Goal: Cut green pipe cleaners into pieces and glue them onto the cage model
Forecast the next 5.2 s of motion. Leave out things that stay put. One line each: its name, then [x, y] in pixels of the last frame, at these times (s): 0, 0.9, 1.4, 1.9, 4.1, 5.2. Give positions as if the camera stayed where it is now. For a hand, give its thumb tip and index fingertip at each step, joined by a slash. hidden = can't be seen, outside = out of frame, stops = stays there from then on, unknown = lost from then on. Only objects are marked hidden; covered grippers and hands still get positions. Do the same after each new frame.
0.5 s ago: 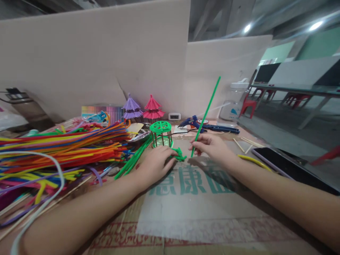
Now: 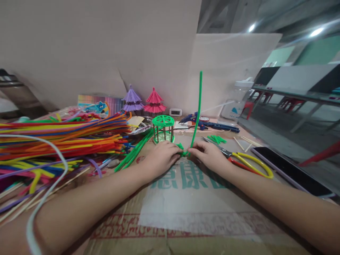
long green pipe cleaner: [199, 112] [203, 117] [201, 109] [190, 113] [196, 95] [192, 108]
scissors with red and yellow handles: [234, 157] [234, 157] [234, 157] [234, 157] hidden [226, 156]
left hand: [181, 156]/[184, 154] [184, 151]/[183, 154] [187, 156]/[188, 159] [189, 158]/[187, 162] [186, 152]/[181, 155] [188, 156]/[183, 158]

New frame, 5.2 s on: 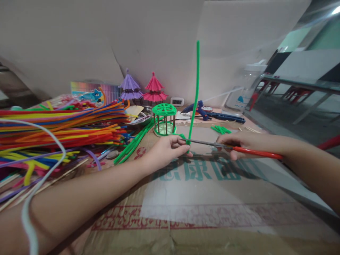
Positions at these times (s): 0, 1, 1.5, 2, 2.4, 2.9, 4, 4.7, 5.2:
long green pipe cleaner: [197, 94] [188, 109] [183, 126] [183, 126] [183, 126] [182, 124] [213, 110] [201, 105] [200, 105]
scissors with red and yellow handles: [231, 147] [231, 148] [235, 140] [219, 162] stops
left hand: [191, 147]/[186, 150] [190, 147]/[185, 149] [187, 141]/[183, 145] [182, 138]/[181, 139] [181, 138]/[185, 131] [182, 138]/[184, 136] [187, 143]/[188, 141] [190, 147]/[190, 149] [191, 147]/[189, 152]
right hand: [228, 158]/[221, 152] [227, 159]/[223, 154] [230, 153]/[224, 148] [230, 165]/[217, 162] [201, 137]/[203, 139] [183, 131]/[188, 133] [189, 140]/[191, 141] [187, 142]/[192, 143] [188, 143]/[192, 144]

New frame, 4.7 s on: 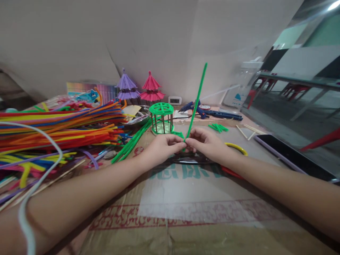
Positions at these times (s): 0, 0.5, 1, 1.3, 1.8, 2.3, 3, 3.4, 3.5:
long green pipe cleaner: [197, 103] [195, 104] [195, 103] [194, 103] [189, 104] [183, 106] [184, 104] [187, 104] [183, 103]
right hand: [184, 141]/[189, 142] [185, 141]/[189, 142] [185, 141]/[189, 143] [184, 142]/[189, 143] [193, 137]/[194, 139] [187, 159]/[195, 149] [182, 149]/[186, 145] [180, 157]/[187, 148] [180, 158]/[187, 149]

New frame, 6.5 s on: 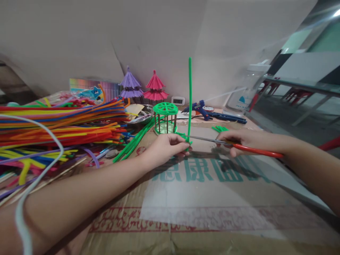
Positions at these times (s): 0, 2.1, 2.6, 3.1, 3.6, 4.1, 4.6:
long green pipe cleaner: [191, 101] [188, 105] [185, 114] [192, 126] [192, 126] [192, 123] [189, 112]
scissors with red and yellow handles: [228, 145] [228, 146] [228, 148] [220, 157] [212, 168] stops
left hand: [190, 145]/[188, 148] [190, 145]/[188, 149] [191, 144]/[187, 148] [184, 138]/[182, 141] [179, 133]/[179, 125] [174, 124]/[173, 127] [192, 141]/[187, 143]
right hand: [227, 155]/[218, 147] [227, 158]/[218, 150] [222, 160]/[222, 155] unknown

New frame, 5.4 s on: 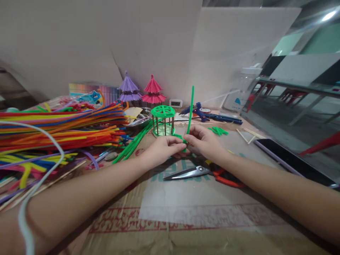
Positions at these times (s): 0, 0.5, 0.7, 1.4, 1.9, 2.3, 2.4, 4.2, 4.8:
long green pipe cleaner: [191, 115] [194, 116] [194, 116] [186, 118] [183, 116] [183, 115] [185, 116] [188, 117] [188, 118]
scissors with red and yellow handles: [207, 170] [207, 170] [207, 170] [208, 168] [231, 138] [231, 144] [225, 147] [223, 150] [221, 150]
right hand: [183, 137]/[188, 139] [182, 137]/[188, 139] [183, 136]/[188, 138] [231, 169]/[205, 163] [231, 152]/[218, 143] [227, 152]/[218, 144] [223, 157]/[216, 150] [220, 162]/[221, 156] [218, 163]/[215, 157]

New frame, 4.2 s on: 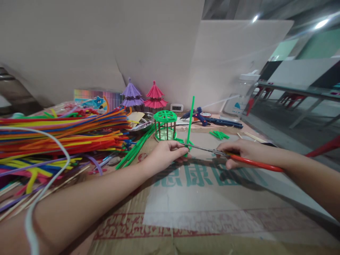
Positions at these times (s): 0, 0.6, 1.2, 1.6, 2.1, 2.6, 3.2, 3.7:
long green pipe cleaner: [191, 122] [191, 123] [180, 131] [180, 131] [180, 131] [181, 123] [181, 128] [180, 128]
scissors with red and yellow handles: [226, 154] [224, 154] [218, 166] [212, 172] stops
left hand: [189, 150]/[188, 155] [190, 148]/[187, 152] [179, 144]/[180, 142] [178, 143]/[181, 138] [182, 144]/[180, 150] [182, 144]/[180, 149] [184, 145]/[183, 148] [184, 143]/[181, 146]
right hand: [223, 166]/[224, 160] [221, 167]/[218, 161] [223, 182]/[215, 169] [223, 178]/[209, 168] [181, 134]/[189, 138] [184, 131]/[186, 135] [184, 151]/[187, 155] [183, 149]/[181, 152]

